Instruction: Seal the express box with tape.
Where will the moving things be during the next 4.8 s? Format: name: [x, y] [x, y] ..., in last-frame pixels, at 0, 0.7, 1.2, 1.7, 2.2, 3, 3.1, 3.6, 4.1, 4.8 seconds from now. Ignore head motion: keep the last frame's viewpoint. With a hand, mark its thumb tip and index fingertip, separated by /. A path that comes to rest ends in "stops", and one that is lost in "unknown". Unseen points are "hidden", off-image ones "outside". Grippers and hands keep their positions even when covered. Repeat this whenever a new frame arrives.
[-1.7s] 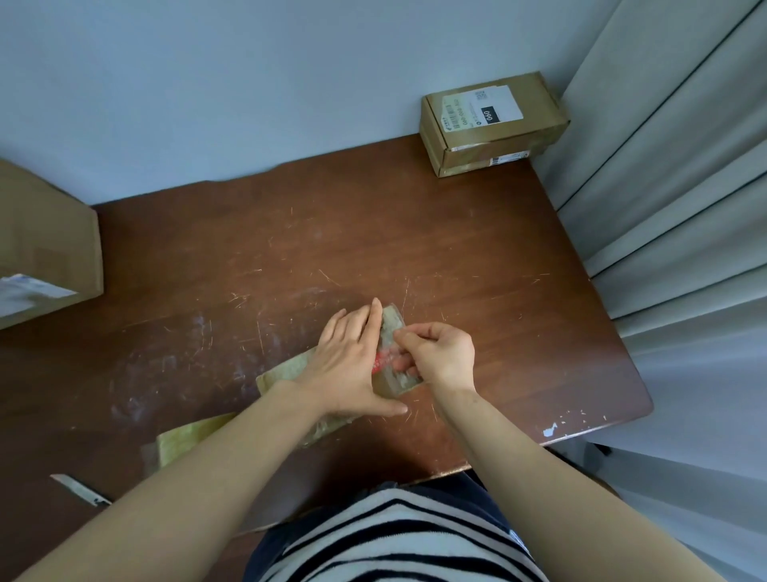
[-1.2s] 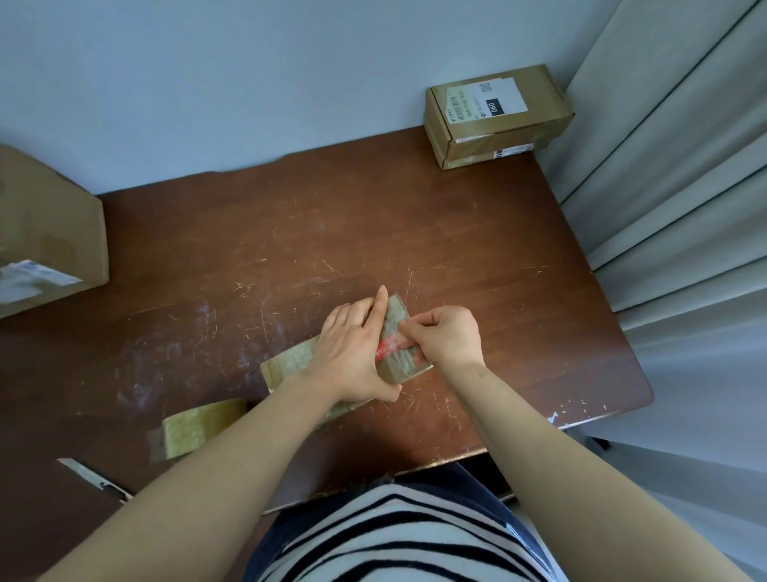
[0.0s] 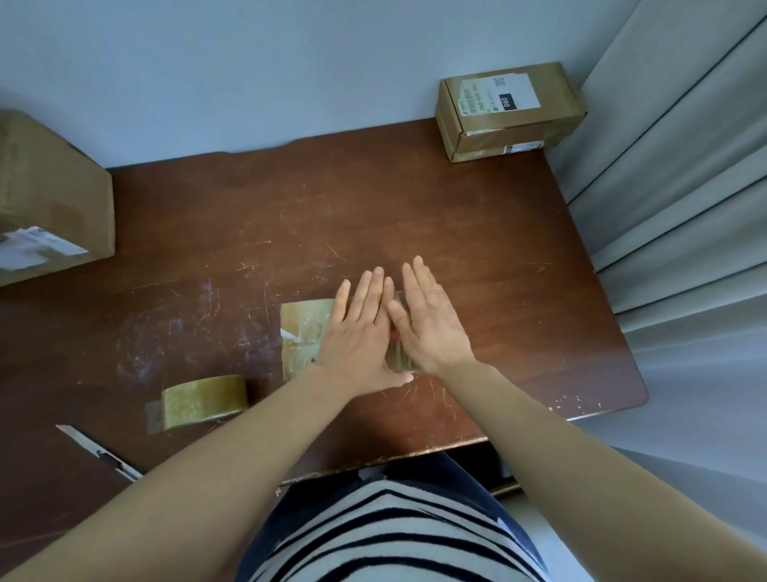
small cardboard box with red sticker: [354, 337] [352, 338] [350, 339] [351, 347] [358, 355] [90, 423] stops
roll of clear yellowish packing tape: [205, 401] [205, 401] [205, 401] [205, 401] [205, 401] [205, 401] [205, 401] [218, 401] [248, 391] [182, 427]
left hand: [414, 367]/[384, 275] [413, 369]/[382, 295] [413, 370]/[381, 287] [416, 364]/[388, 276] [419, 362]/[371, 278] [315, 352]/[287, 294] [210, 367]/[190, 322] [54, 460]/[51, 437] [93, 440]/[94, 427] [139, 409]/[153, 420]
right hand: [392, 300]/[405, 263] [404, 284]/[399, 278] [410, 286]/[399, 290] [408, 292]/[412, 267] [394, 302]/[399, 265] [326, 336]/[323, 299] [264, 356]/[252, 329] [155, 424]/[181, 407] [184, 402]/[215, 385] [136, 406]/[135, 417]

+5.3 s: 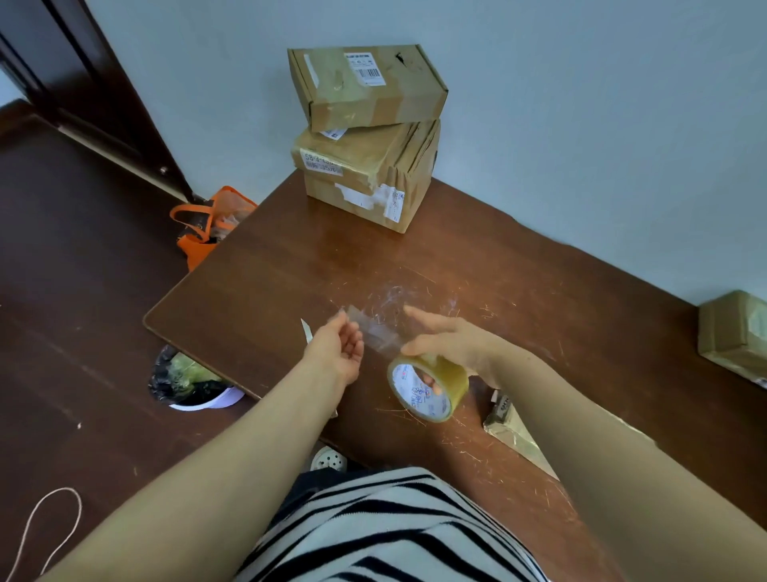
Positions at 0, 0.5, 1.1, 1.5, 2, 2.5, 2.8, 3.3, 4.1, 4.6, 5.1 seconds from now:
roll of clear yellowish packing tape: [428, 383] [432, 354] [472, 333] [443, 332] stops
silver utility knife: [309, 337] [309, 337] [309, 337] [309, 337] [319, 372] [353, 351] [349, 335] [335, 367] [361, 376] stops
strip of clear tape: hidden hidden hidden hidden hidden hidden hidden [322, 316] [410, 325] [539, 419] [661, 447]
left hand: [351, 313]/[356, 321] [309, 281]/[309, 285] [317, 315]/[312, 314] [322, 321]/[314, 317] [319, 303]/[319, 309] [315, 318]/[314, 314] [315, 318]/[314, 313] [313, 316]/[312, 312] [407, 308]/[404, 321] [530, 389]/[521, 392] [513, 373]/[503, 352]
right hand: [399, 348]/[393, 317] [422, 321]/[430, 321] [420, 330]/[422, 325] [332, 363]/[349, 327] [328, 390]/[334, 369] [362, 358]/[350, 376] [358, 342]/[347, 359] [345, 374]/[345, 391] [419, 332]/[419, 339] [554, 430]/[553, 432] [666, 465]/[658, 465]

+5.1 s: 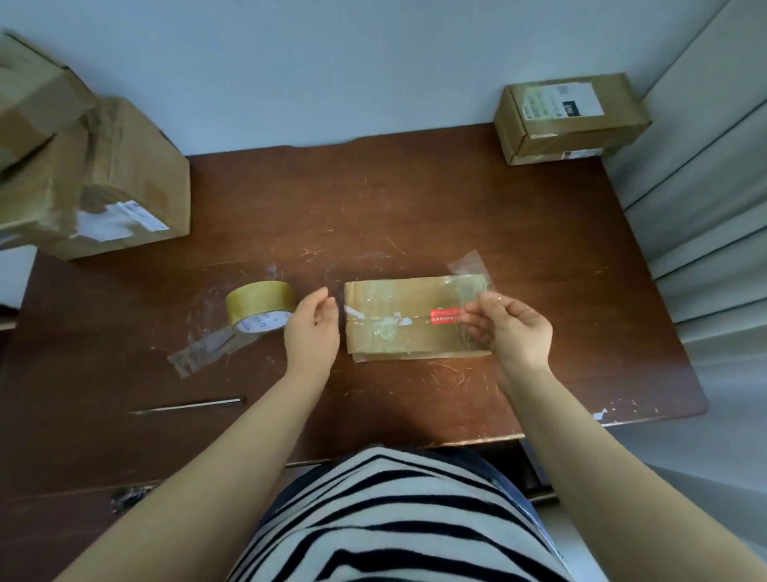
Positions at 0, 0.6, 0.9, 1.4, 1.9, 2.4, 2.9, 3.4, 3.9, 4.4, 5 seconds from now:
strip of clear tape: [472, 282] [469, 276] [465, 279] [400, 340] [381, 343] [383, 354] [386, 353] hidden hidden hidden hidden
left hand: [334, 302]/[323, 287] [387, 321]/[337, 297] [385, 328]/[344, 299] [345, 320]/[329, 308] [352, 334]/[361, 307] [375, 355]/[381, 317] [377, 353]/[382, 319] [372, 364]/[381, 322] [404, 349]/[400, 302] [415, 343]/[420, 300] [417, 357]/[414, 305]
right hand: [482, 294]/[477, 298] [481, 286]/[475, 290] [476, 287]/[473, 292] [408, 343]/[407, 345] [391, 354]/[388, 357] [390, 360]/[386, 361] [393, 360]/[387, 365] [412, 364]/[412, 391] [428, 303]/[435, 269] [458, 296]/[447, 263] [453, 298]/[446, 261]

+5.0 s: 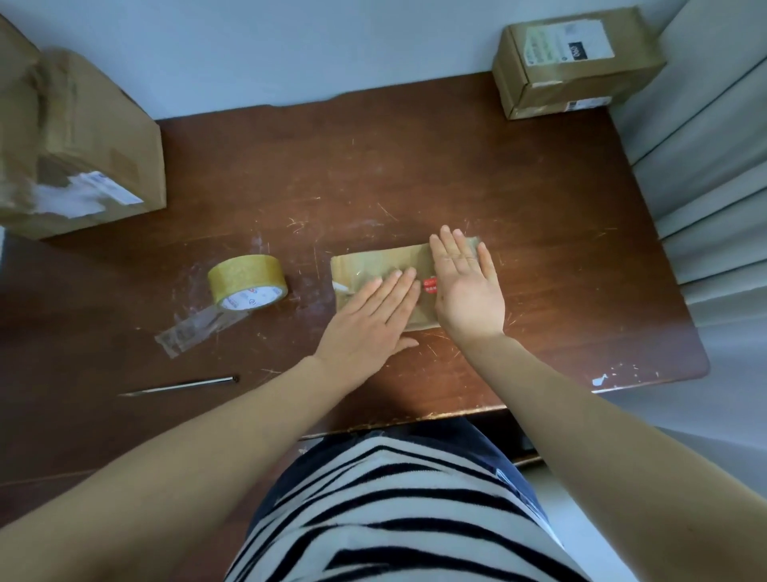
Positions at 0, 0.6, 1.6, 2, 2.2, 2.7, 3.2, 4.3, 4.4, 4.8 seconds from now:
roll of clear yellowish packing tape: [248, 283] [248, 283] [248, 288] [250, 293] [255, 291] [268, 286] [227, 335] [293, 342] [311, 354] [358, 416]
left hand: [411, 331]/[407, 276] [384, 327]/[387, 282] [178, 373]/[173, 340] [139, 396]/[133, 358] [127, 389]/[127, 354] [147, 367]/[155, 354] [171, 332]/[170, 335] [200, 294]/[197, 303] [208, 278]/[210, 288] [281, 238]/[286, 238]
right hand: [448, 268]/[441, 228] [448, 271]/[437, 229] [184, 281]/[215, 270] [205, 310]/[209, 293] unknown

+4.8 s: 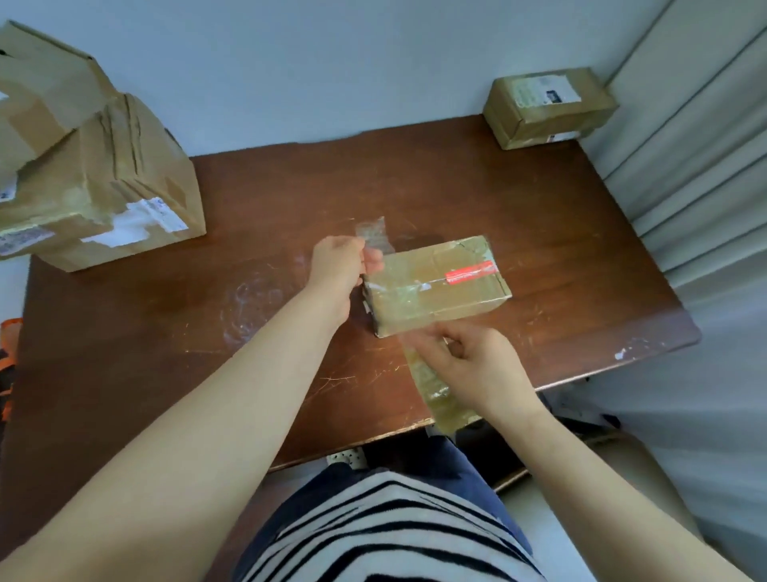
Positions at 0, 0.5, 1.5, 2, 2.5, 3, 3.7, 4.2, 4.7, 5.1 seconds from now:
small cardboard box with red sticker: [435, 283] [435, 283] [435, 283] [435, 283] [440, 283] [441, 279] [440, 284] [444, 279] [431, 265] [425, 250]
roll of clear yellowish packing tape: [448, 394] [456, 395] [446, 388] [441, 378] [440, 374] [446, 374] [442, 371] [444, 368] [442, 311] [427, 280]
left hand: [354, 243]/[362, 242] [405, 245]/[401, 240] [398, 246]/[398, 248] [392, 251]/[389, 260] [427, 253]/[414, 241] [453, 280]/[420, 235] [434, 265]/[396, 244] [403, 314]/[409, 239] [394, 312]/[384, 243] [398, 298]/[374, 233]
right hand: [415, 334]/[416, 343] [446, 342]/[465, 302] [431, 336]/[421, 346] [425, 331]/[413, 340] [422, 330]/[409, 336] [425, 338]/[417, 346] [418, 335]/[407, 331] [424, 343]/[417, 333] [423, 282]/[417, 251] [408, 248]/[402, 251]

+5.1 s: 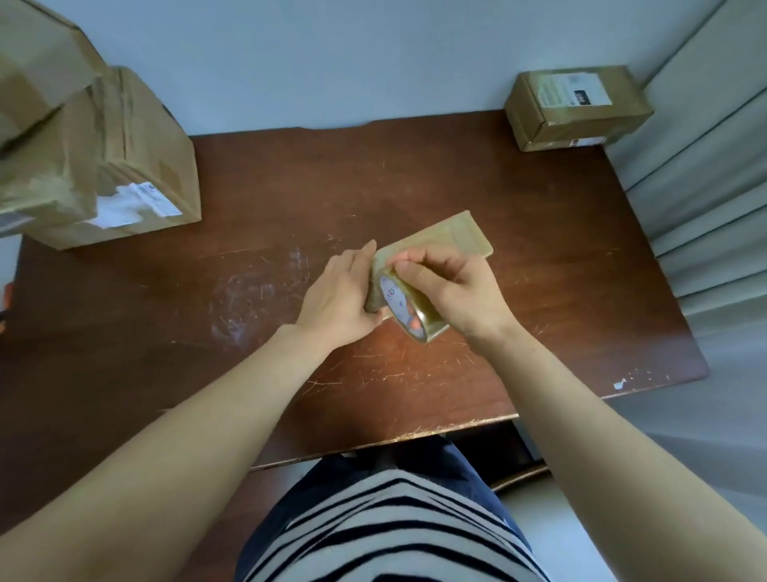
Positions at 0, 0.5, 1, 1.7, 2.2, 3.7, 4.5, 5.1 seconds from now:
small cardboard box with red sticker: [419, 262] [412, 267] [418, 259] [398, 281] [398, 278] [395, 275] [395, 249] [390, 259]
roll of clear yellowish packing tape: [415, 301] [416, 348] [411, 337] [385, 295] [377, 288] [405, 363] [376, 274] [417, 354]
left hand: [388, 308]/[369, 237] [381, 316]/[368, 232] [436, 261]/[410, 210] [344, 289]/[336, 247] [378, 333]/[337, 244] [406, 285]/[381, 239] [379, 315]/[343, 244] [372, 324]/[340, 238]
right hand: [397, 265]/[389, 269] [391, 310]/[389, 316] [394, 302]/[388, 309] [364, 290]/[357, 240] [370, 278]/[360, 237] [404, 344]/[383, 339] [348, 230]/[343, 212] [392, 323]/[388, 325]

